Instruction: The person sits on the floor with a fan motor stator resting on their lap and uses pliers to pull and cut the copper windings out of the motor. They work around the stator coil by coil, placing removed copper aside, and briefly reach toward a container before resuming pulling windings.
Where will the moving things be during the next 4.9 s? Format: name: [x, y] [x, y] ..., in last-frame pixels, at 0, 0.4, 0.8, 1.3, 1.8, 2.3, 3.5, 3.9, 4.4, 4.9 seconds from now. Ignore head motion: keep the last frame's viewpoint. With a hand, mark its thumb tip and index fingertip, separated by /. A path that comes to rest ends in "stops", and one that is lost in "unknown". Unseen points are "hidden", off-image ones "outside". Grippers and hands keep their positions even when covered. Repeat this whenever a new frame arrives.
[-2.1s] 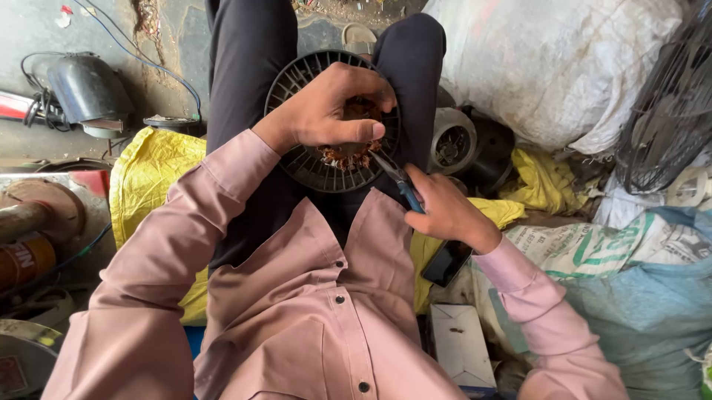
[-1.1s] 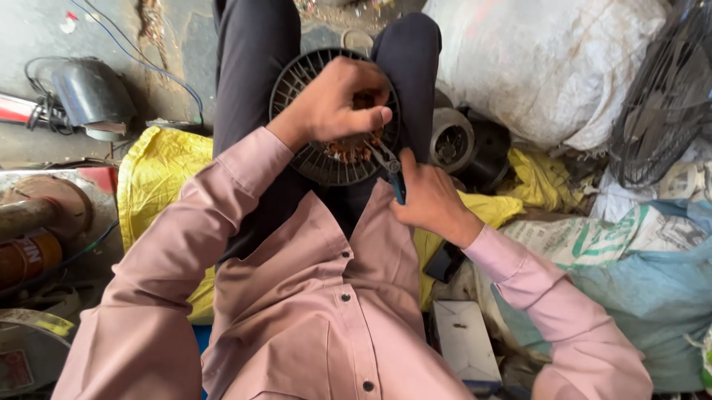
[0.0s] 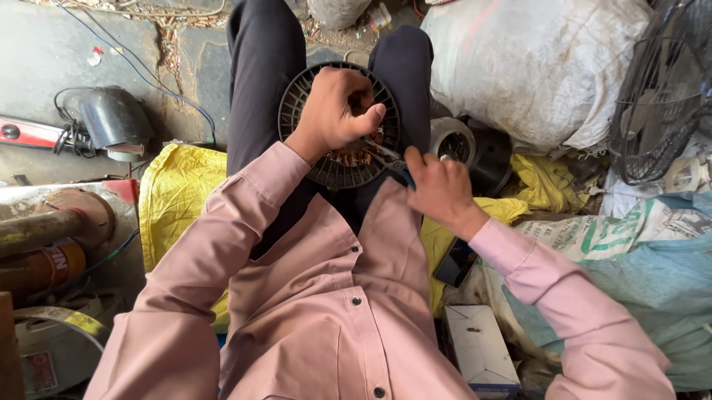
fan motor stator with copper windings: [353, 133] [361, 135] [355, 135] [362, 128] [381, 110] [409, 98] [394, 107] [387, 109] [392, 107] [401, 109]
blue-handled long-nose pliers: [398, 167] [395, 178] [389, 175] [404, 149] [418, 190] [426, 198] [422, 165] [416, 166] stops
left hand: [383, 112]/[354, 109] [379, 138]/[380, 106] [401, 120]/[372, 112] [389, 87]/[371, 102] [352, 98]/[380, 91] [408, 84]/[406, 96] [412, 89]/[402, 91] [406, 89]/[395, 92] [409, 88]/[395, 93] [416, 92]/[401, 90]
right hand: [397, 174]/[415, 162] [389, 209]/[402, 174] [393, 210]/[403, 171] [422, 175]/[417, 145] [434, 219]/[421, 184] [440, 221]/[433, 191] [421, 176]/[425, 170] [415, 179]/[420, 163] [413, 173]/[408, 176] [410, 176]/[419, 158]

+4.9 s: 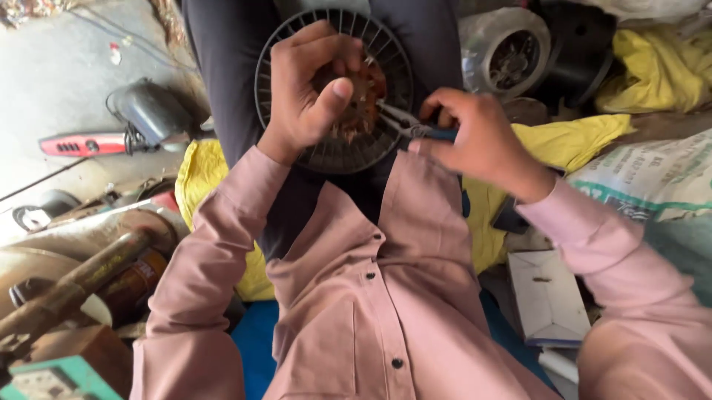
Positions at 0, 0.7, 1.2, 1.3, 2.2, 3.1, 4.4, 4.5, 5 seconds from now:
fan motor stator with copper windings: [350, 98] [329, 92] [320, 87] [320, 88] [324, 77] [327, 92] [314, 114] [312, 114] [308, 116]
blue-handled long-nose pliers: [414, 130] [415, 110] [415, 120] [418, 127] [408, 147] [410, 137] [392, 172] [408, 167] [412, 141]
left hand: [349, 86]/[357, 53] [339, 69]/[335, 63] [325, 67]/[332, 58] [324, 67]/[332, 64] [322, 68]/[323, 76] [322, 69]/[323, 65] [321, 97]/[321, 89] [317, 98]/[331, 80] [309, 96]/[327, 79]
right hand: [412, 148]/[423, 116] [454, 134]/[445, 96] [435, 160]/[432, 142] [440, 167]/[435, 155] [421, 182]/[399, 163] [422, 161]/[431, 110] [391, 207]/[380, 177] [399, 201]/[399, 169] [423, 172]/[420, 152]

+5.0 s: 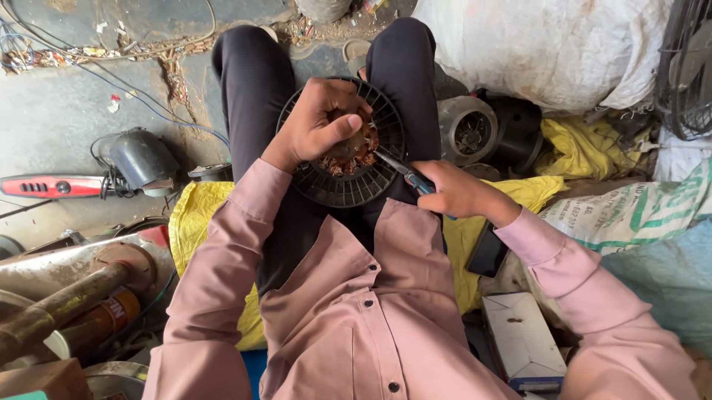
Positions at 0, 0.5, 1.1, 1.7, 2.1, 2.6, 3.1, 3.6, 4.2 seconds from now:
fan motor stator with copper windings: [345, 141] [346, 143] [346, 135] [347, 144] [345, 144] [341, 140] [342, 140] [340, 136] [354, 122]
blue-handled long-nose pliers: [414, 177] [408, 176] [414, 176] [399, 183] [408, 159] [399, 164] [408, 154] [405, 143] [419, 120]
left hand: [356, 122]/[358, 118] [359, 125]/[364, 118] [356, 117]/[338, 123] [359, 126]/[363, 120] [360, 121]/[362, 119] [356, 118]/[360, 117] [354, 108]/[352, 111] [354, 98]/[343, 109] [351, 54]/[343, 88]
right hand: [424, 202]/[420, 187] [420, 201]/[413, 187] [425, 197]/[408, 191] [407, 204]/[410, 193] [419, 166]/[418, 147] [421, 199]/[409, 157] [437, 174]/[420, 150] [437, 157]/[415, 131] [446, 109]/[433, 111]

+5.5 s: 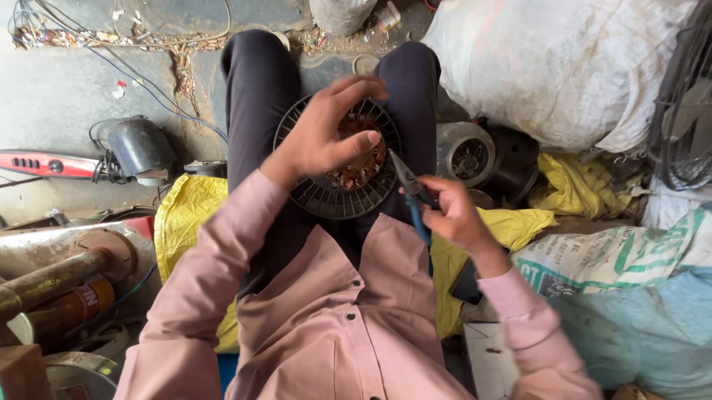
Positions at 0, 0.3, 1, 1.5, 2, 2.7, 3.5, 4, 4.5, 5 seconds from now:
blue-handled long-nose pliers: [413, 191] [388, 211] [387, 220] [385, 225] [387, 222] [427, 212] [414, 197] [399, 195] [398, 188] [395, 190]
left hand: [374, 140]/[374, 98] [392, 235]/[380, 211] [382, 234]/[373, 218] [378, 237]/[370, 224] [380, 237]/[373, 223] [342, 197]/[341, 182] [357, 150]/[331, 127] [405, 244]/[385, 242] [403, 235]/[388, 233] [399, 234]/[387, 231]
right hand: [422, 213]/[404, 192] [384, 229]/[405, 199] [398, 237]/[401, 230] [395, 243]/[396, 236] [397, 235]/[382, 222] [420, 244]/[419, 213] [427, 224]/[421, 196] [407, 218]/[407, 186] [401, 213]/[406, 181] [403, 232]/[405, 161]

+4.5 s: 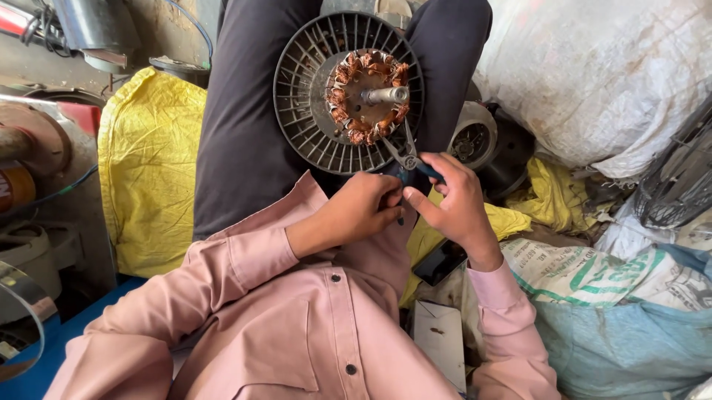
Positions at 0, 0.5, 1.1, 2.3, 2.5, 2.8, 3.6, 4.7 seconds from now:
fan motor stator with copper windings: [368, 97] [368, 97] [375, 104] [370, 109] [370, 109] [369, 108] [364, 112] [372, 106]
blue-handled long-nose pliers: [409, 162] [408, 164] [414, 161] [420, 172] [426, 169] [421, 173] [413, 156] [416, 167]
left hand: [400, 213]/[385, 207] [398, 212]/[388, 206] [409, 103]/[407, 73] [407, 103]/[407, 84] [404, 103]/[408, 83] [403, 101]/[407, 81] [401, 99]/[405, 86] [413, 101]/[423, 54]
right hand: [405, 190]/[419, 158] [399, 210]/[428, 136] [404, 189]/[428, 150] [424, 208]/[426, 182] [430, 207]/[429, 183] [425, 210]/[426, 184] [424, 177]/[428, 149] [421, 196]/[412, 175]

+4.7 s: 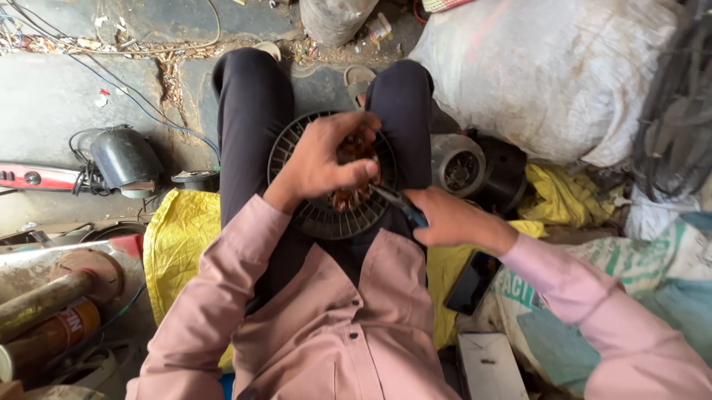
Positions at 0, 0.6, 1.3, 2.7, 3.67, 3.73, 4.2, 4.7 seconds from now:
fan motor stator with copper windings: [348, 170] [347, 140] [343, 140] [348, 146] [354, 165] [360, 163] [373, 160] [369, 164]
blue-handled long-nose pliers: [405, 206] [411, 203] [425, 206] [393, 184] [446, 245] [445, 253] [451, 247] [451, 247]
dark-handled cutters: hidden hidden hidden hidden [419, 279] [419, 279] [417, 264] [425, 264]
left hand: [370, 168]/[372, 121] [368, 165]/[371, 123] [365, 164]/[367, 126] [374, 167]/[366, 120] [364, 177]/[362, 141] [364, 176]/[363, 141] [368, 170]/[365, 137] [371, 177]/[368, 144]
right hand: [417, 229]/[404, 213] [435, 238]/[406, 204] [459, 233]/[415, 230] [405, 200]/[407, 179] [434, 271]/[449, 248] [431, 275]/[450, 254] [417, 286]/[428, 271] [421, 268]/[429, 261]

